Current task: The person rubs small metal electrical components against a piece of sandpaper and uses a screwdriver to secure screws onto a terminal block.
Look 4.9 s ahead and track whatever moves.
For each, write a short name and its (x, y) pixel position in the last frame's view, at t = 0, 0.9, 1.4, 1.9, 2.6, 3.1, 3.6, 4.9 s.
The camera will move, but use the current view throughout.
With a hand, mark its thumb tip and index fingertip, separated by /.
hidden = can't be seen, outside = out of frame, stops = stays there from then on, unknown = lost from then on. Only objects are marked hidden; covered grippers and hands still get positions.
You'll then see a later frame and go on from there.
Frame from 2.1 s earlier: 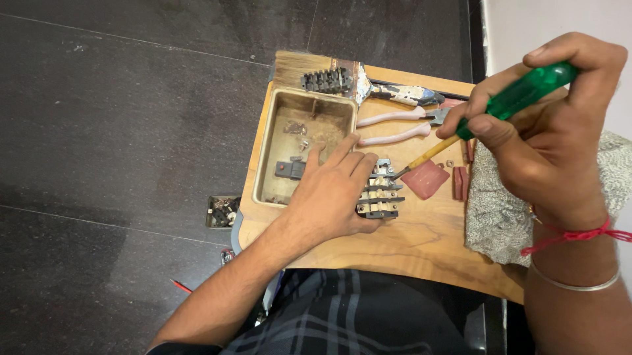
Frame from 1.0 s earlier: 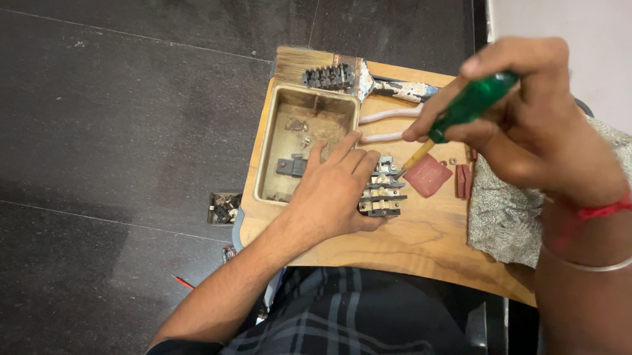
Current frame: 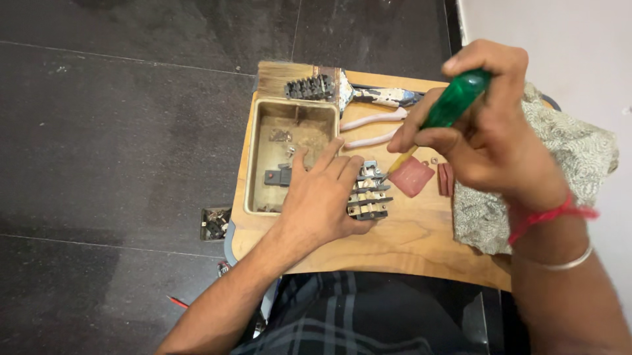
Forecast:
green-handled screwdriver: (436, 120) (429, 130) (445, 119) (462, 137) (526, 168) (532, 158) stops
terminal block: (368, 191) (370, 193) (370, 194) (373, 192) (360, 188) (356, 189) (358, 180) (358, 180)
creased red sandpaper piece: (445, 179) (445, 179) (445, 179) (445, 179) (445, 179) (462, 203) (456, 170) hidden
left hand: (370, 223)/(358, 159) (372, 227)/(358, 163) (375, 228)/(355, 165) (375, 227)/(356, 164) (361, 227)/(369, 154) (343, 218)/(383, 156) (457, 224)/(454, 215) (436, 225)/(410, 198)
right hand: (422, 126)/(448, 70) (421, 144)/(429, 88) (426, 114)/(471, 58) (446, 114)/(528, 67) (503, 147)/(518, 109) (444, 204)/(448, 191) (462, 175)/(464, 156) (451, 181)/(445, 172)

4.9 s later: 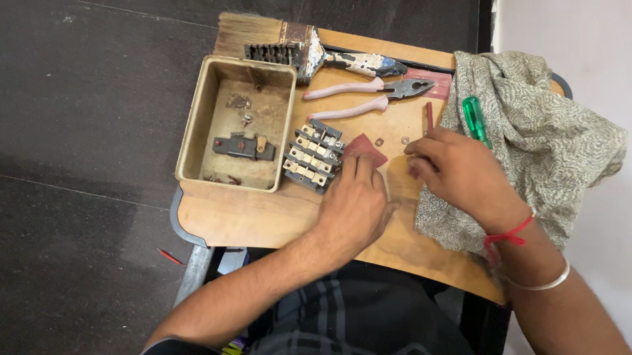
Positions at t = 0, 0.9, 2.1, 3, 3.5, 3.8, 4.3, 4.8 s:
creased red sandpaper piece: hidden (421, 158) (435, 155) (435, 171) (429, 177) (427, 184) (434, 187) (427, 195)
left hand: (396, 210)/(371, 179) (396, 203)/(392, 183) (405, 209)/(399, 202) (426, 186)/(430, 166) (409, 169)/(423, 172) (412, 179)/(425, 186) (406, 178)/(421, 183) (408, 187)/(402, 187)
right hand: (415, 161)/(411, 151) (417, 176)/(436, 171) (436, 163)/(443, 164) (436, 193)/(442, 180) (449, 187)/(450, 181) (439, 190)/(443, 169) (460, 195)/(447, 191) (459, 205)/(444, 198)

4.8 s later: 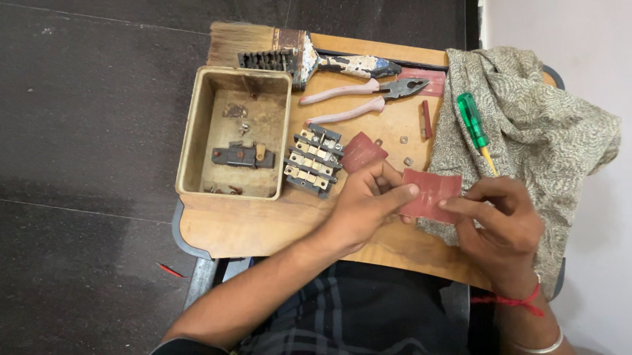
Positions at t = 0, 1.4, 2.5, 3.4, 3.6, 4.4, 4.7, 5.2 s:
creased red sandpaper piece: (431, 196) (407, 205) (395, 199) (391, 188) (390, 189) (392, 190) (389, 193) (395, 194)
small square metal washer: (408, 162) (408, 162) hidden hidden hidden hidden hidden (392, 189)
left hand: (412, 190)/(405, 190) (393, 202)/(391, 187) (373, 227)/(403, 204) (396, 278)/(402, 217) (393, 282)/(402, 217) (384, 288)/(402, 218) (381, 291)/(407, 218) (385, 289)/(410, 218)
right hand: (464, 205)/(449, 200) (418, 215)/(416, 210) (410, 172)/(408, 164) (389, 204)/(392, 198) (390, 204)/(393, 199) (393, 210)/(397, 201) (397, 212)/(396, 200) (395, 200)/(399, 187)

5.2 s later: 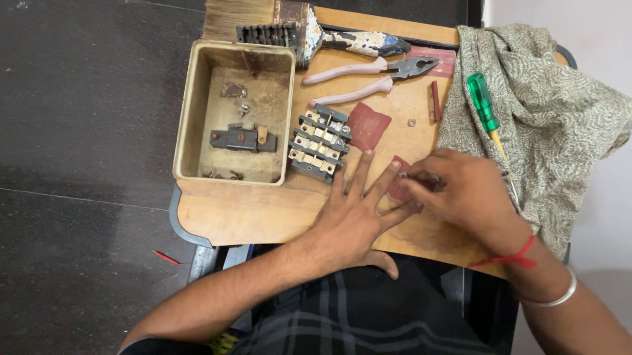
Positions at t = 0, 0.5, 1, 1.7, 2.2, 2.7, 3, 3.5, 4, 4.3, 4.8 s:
small square metal washer: (403, 176) (421, 167) hidden hidden hidden hidden hidden hidden hidden hidden hidden
right hand: (405, 187)/(409, 174) (433, 166)/(425, 170) (405, 188)/(411, 180) (409, 190)/(410, 181) (404, 189)/(404, 181) (408, 191)/(403, 178) (408, 179)/(407, 169) (405, 183)/(403, 172) (399, 196)/(396, 185) (402, 197)/(399, 188) (403, 201)/(400, 188)

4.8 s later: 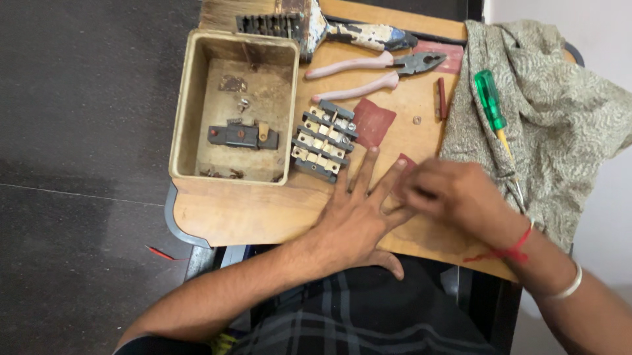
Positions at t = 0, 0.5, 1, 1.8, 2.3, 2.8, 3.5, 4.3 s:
left hand: (397, 279)/(411, 209) (395, 279)/(416, 209) (409, 252)/(420, 204) (414, 255)/(428, 203) (414, 262)/(428, 201) (413, 264)/(428, 200) (412, 270)/(430, 201) (404, 273)/(419, 204)
right hand: (407, 201)/(405, 188) (406, 202)/(407, 191) (408, 198)/(406, 187) (416, 176)/(414, 166) (415, 185)/(415, 172) (413, 181)/(416, 177) (415, 179)/(417, 168) (419, 200)/(418, 186)

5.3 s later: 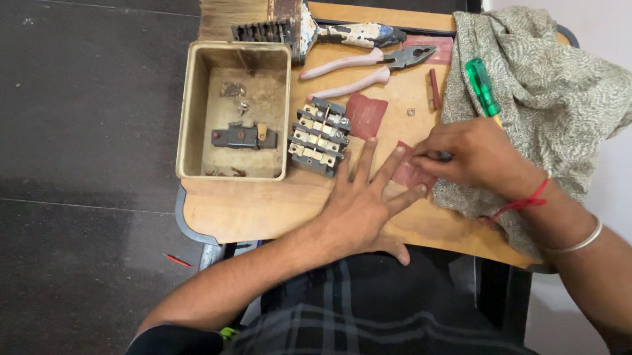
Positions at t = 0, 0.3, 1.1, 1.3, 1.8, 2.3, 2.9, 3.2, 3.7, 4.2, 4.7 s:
right hand: (418, 180)/(420, 173) (417, 163)/(414, 154) (412, 176)/(409, 173) (412, 167)/(411, 161) (413, 174)/(418, 178) (408, 178)/(412, 171) (406, 190)/(407, 181) (417, 173)/(416, 170) (421, 180)/(419, 173) (424, 172)/(424, 165) (425, 168)/(425, 157)

